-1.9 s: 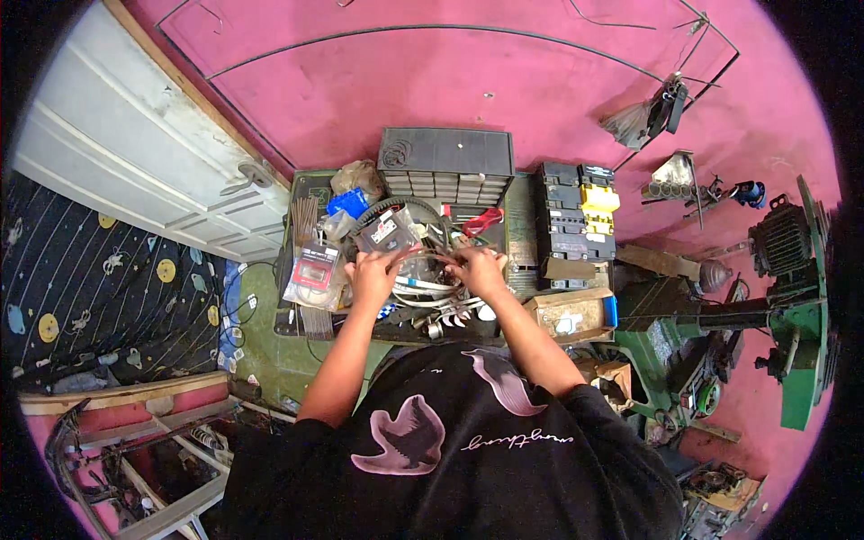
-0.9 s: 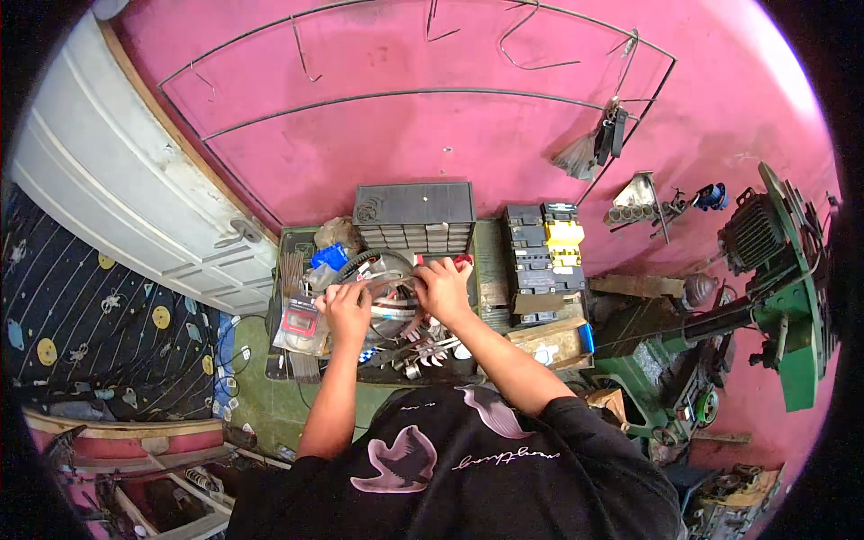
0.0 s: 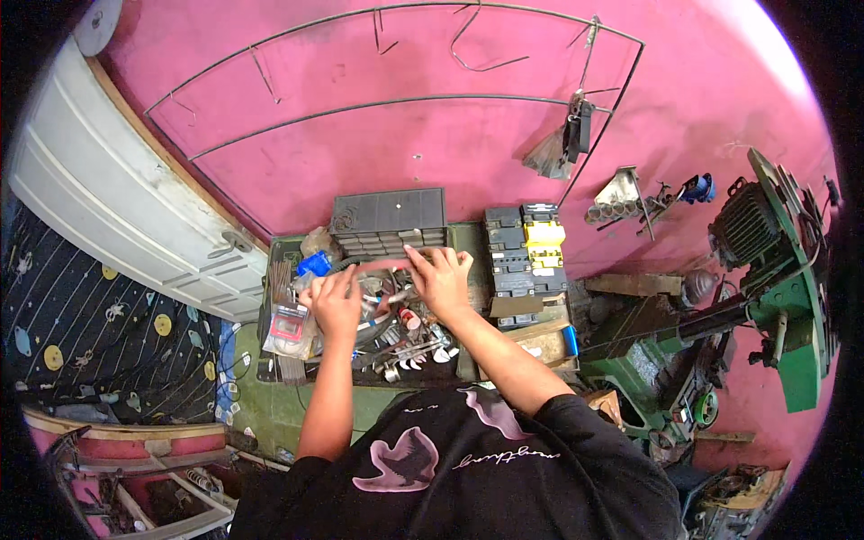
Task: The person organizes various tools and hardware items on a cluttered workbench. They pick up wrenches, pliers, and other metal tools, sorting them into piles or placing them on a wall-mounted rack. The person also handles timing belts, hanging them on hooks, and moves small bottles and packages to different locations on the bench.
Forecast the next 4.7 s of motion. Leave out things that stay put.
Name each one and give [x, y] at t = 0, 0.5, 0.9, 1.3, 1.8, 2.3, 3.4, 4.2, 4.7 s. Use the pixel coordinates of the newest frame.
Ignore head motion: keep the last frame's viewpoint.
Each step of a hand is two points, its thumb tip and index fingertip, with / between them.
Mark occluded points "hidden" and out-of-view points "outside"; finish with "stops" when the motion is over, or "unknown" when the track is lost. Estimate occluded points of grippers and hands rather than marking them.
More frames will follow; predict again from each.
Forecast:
narrow reddish sanding belt: [385, 279] [467, 163] [491, 91] [465, 129] [457, 137] [461, 142] [473, 144] [473, 142] [466, 138]
left hand: [353, 280]/[351, 268] [401, 165]/[400, 155] [444, 68]/[436, 65] [433, 115]/[425, 116] [443, 166]/[434, 166] [452, 185]/[443, 182] [437, 224]/[426, 231] [442, 237]/[431, 248] [450, 250]/[438, 259]
right hand: [414, 269]/[411, 247] [527, 143]/[525, 124] [544, 51]/[552, 56] [490, 99]/[496, 101] [460, 158]/[469, 158] [460, 193]/[461, 175] [487, 215]/[483, 211] [470, 201]/[480, 206] [464, 195]/[465, 184]

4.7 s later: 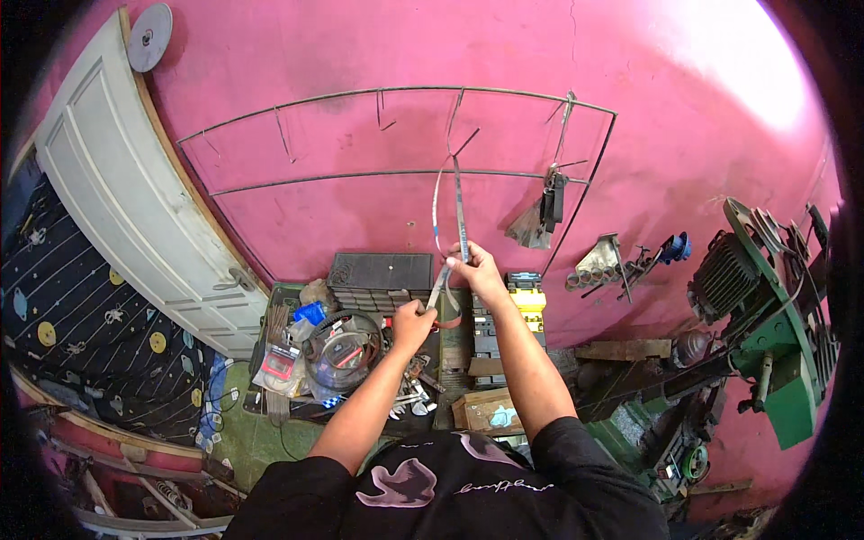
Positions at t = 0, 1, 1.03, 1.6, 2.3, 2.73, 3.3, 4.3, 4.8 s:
narrow reddish sanding belt: [450, 209] [458, 187] stops
narrow reddish sanding belt: [444, 297] [441, 309] [442, 300] [464, 156] [458, 187] [458, 187] [458, 187] [458, 187] hidden
narrow reddish sanding belt: hidden hidden hidden hidden hidden [346, 355] [348, 354] [467, 277] [475, 174]
left hand: [433, 310]/[422, 319] [402, 322]/[398, 312] [406, 313]/[401, 302] [434, 175]/[422, 178] [442, 248]/[437, 241] [388, 396]/[381, 383] [351, 383]/[346, 373] [418, 271]/[413, 264] [442, 158]/[437, 151]
right hand: [447, 261]/[449, 251] [490, 295]/[486, 281] [493, 286]/[490, 270] [504, 152]/[505, 150] [473, 226]/[479, 228] [435, 366]/[437, 360] [368, 370]/[367, 364] [522, 261]/[531, 242] [512, 123]/[516, 119]

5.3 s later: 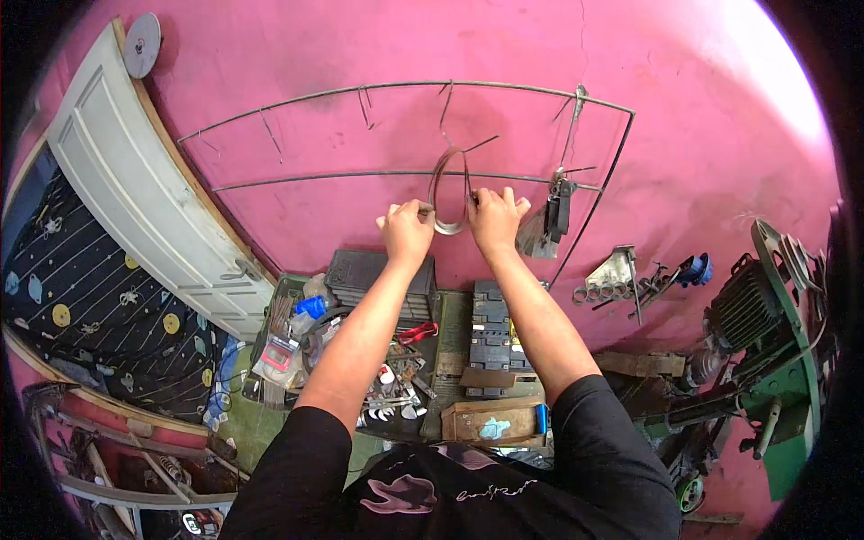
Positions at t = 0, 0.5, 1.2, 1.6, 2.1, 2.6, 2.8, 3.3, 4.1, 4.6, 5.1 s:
narrow reddish sanding belt: [451, 193] [469, 191] hidden hidden hidden hidden hidden hidden hidden hidden hidden
narrow reddish sanding belt: hidden hidden [350, 367] [361, 366] [453, 317] [463, 159] [453, 180] [456, 196] [495, 190] hidden hidden
dark worn sanding belt: hidden hidden hidden hidden hidden hidden hidden hidden [317, 354] [320, 358] [350, 349]
left hand: [432, 214]/[427, 212] [402, 337]/[398, 328] [343, 380]/[340, 375] [352, 359]/[353, 347] [427, 326]/[417, 294] [414, 157]/[405, 155] [422, 182]/[413, 182] [443, 242]/[431, 228] [318, 366]/[307, 349] [314, 366]/[310, 358] [324, 337]/[327, 332]
right hand: [473, 199]/[478, 197] [431, 305]/[436, 298] [375, 374]/[371, 368] [381, 352]/[373, 337] [487, 282]/[480, 261] [517, 127]/[520, 119] [491, 161]/[491, 157] [474, 219]/[483, 206] [330, 355]/[324, 345] [335, 355]/[336, 350] [381, 345]/[376, 343]

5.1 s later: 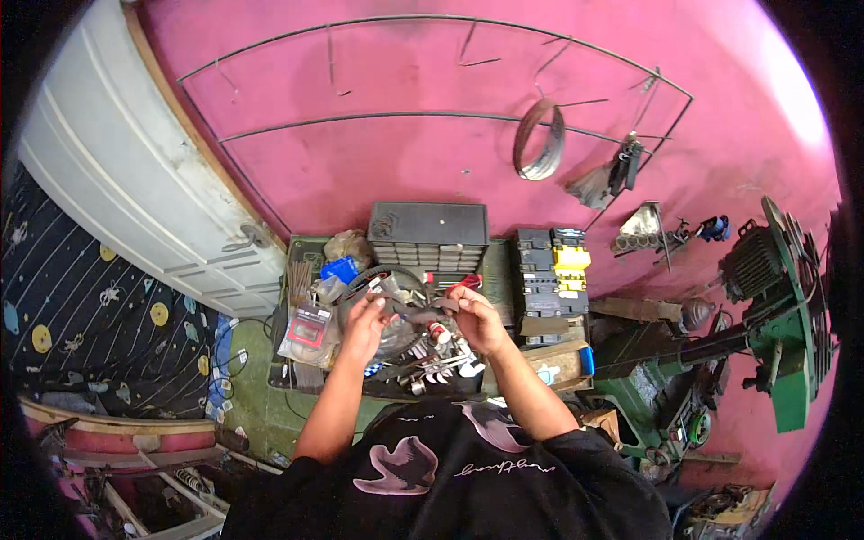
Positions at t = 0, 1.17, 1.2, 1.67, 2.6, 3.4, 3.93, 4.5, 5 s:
dark worn sanding belt: [419, 312] [538, 282] [541, 279] [549, 264] [563, 251] [596, 221] [567, 251] [586, 213] [555, 114]
left hand: [381, 302]/[383, 296] [511, 289]/[510, 261] [512, 291]/[510, 262] [489, 264]/[493, 239] [512, 263]/[515, 235] [558, 255]/[560, 222] [548, 251]/[547, 238] [535, 218]/[528, 209] [526, 98]/[514, 93]
right hand: [460, 303]/[452, 302] [546, 283]/[534, 256] [549, 284]/[537, 253] [580, 285]/[560, 259] [592, 256]/[578, 244] [590, 228]/[592, 224] [562, 257]/[558, 239] [601, 207]/[598, 200] [591, 111]/[582, 91]

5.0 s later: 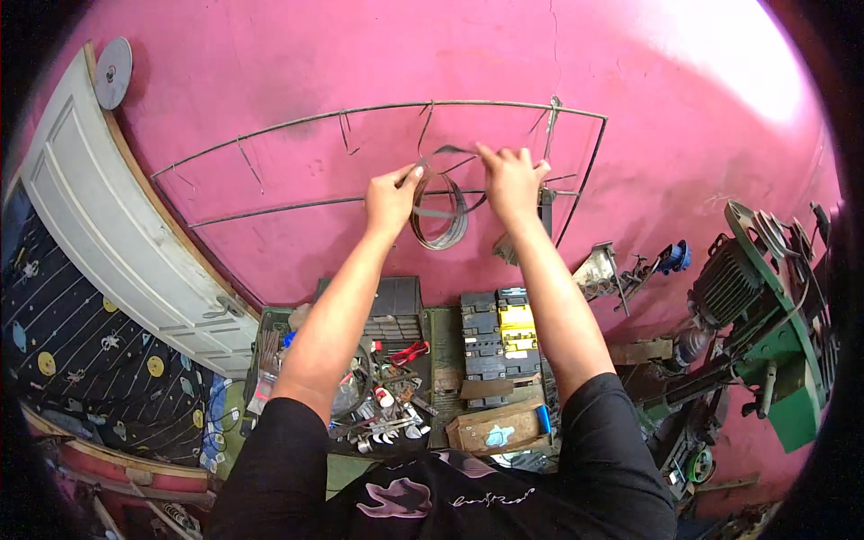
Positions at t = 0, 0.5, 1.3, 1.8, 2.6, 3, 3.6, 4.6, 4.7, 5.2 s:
dark worn sanding belt: [448, 181] [433, 213] [450, 208] [450, 208] hidden hidden hidden hidden hidden hidden
black toothed drive belt: [337, 379] [337, 379] [337, 379] [342, 353] [457, 196] [435, 229] [434, 216] stops
small white bottle with red cap: [383, 397] [383, 397] [383, 397] [383, 397] [383, 397] [383, 397] [383, 397] [371, 411] [373, 410] [379, 398]
left hand: [422, 171]/[416, 167] [419, 253]/[408, 234] [334, 421]/[335, 414] [307, 377]/[308, 361] [385, 229]/[377, 220] [393, 258]/[379, 245] [374, 429]/[362, 412] [366, 422]/[368, 412] [370, 416]/[378, 416] [374, 404]/[384, 406]
right hand: [496, 167]/[485, 148] [459, 234]/[464, 205] [374, 403]/[368, 396] [389, 383]/[379, 371] [545, 170]/[539, 161] [491, 214]/[494, 205] [434, 406]/[427, 389] [376, 418]/[387, 407] [376, 417]/[386, 410] [458, 386]/[460, 371]

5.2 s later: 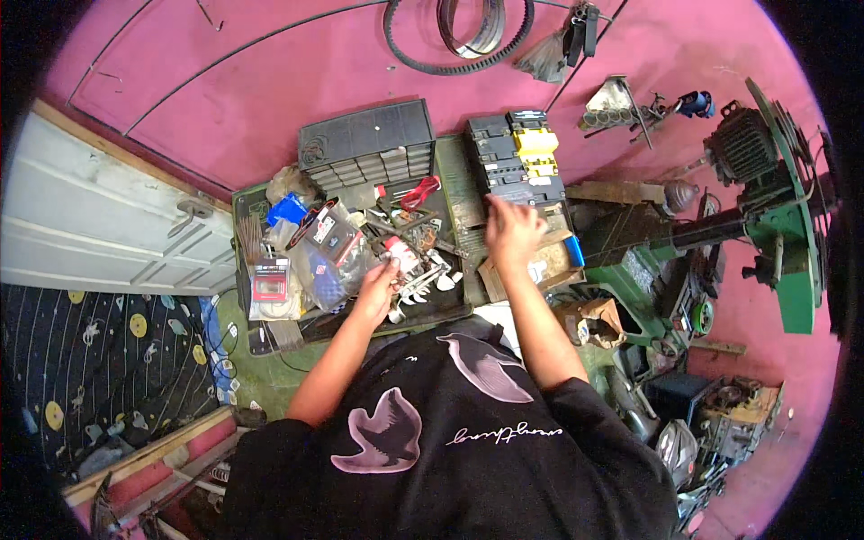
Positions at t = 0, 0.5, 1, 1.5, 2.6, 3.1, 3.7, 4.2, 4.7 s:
small white bottle with red cap: [401, 252] [401, 246] [385, 243] [376, 237] [324, 142] [315, 132] stops
left hand: [395, 261]/[405, 261] [388, 255]/[402, 248] [381, 254]/[393, 242] [378, 249]/[389, 237] [321, 153]/[324, 140] [309, 136]/[312, 120] [309, 147]/[300, 131] [377, 216]/[376, 199] [382, 208]/[383, 191]
right hand: [490, 219]/[491, 202] [472, 216]/[472, 210] [409, 242]/[403, 235] [405, 253]/[394, 245] [334, 152]/[329, 127] [323, 140]/[320, 116] [326, 140]/[324, 116] [397, 203]/[394, 190] [392, 206]/[389, 198]

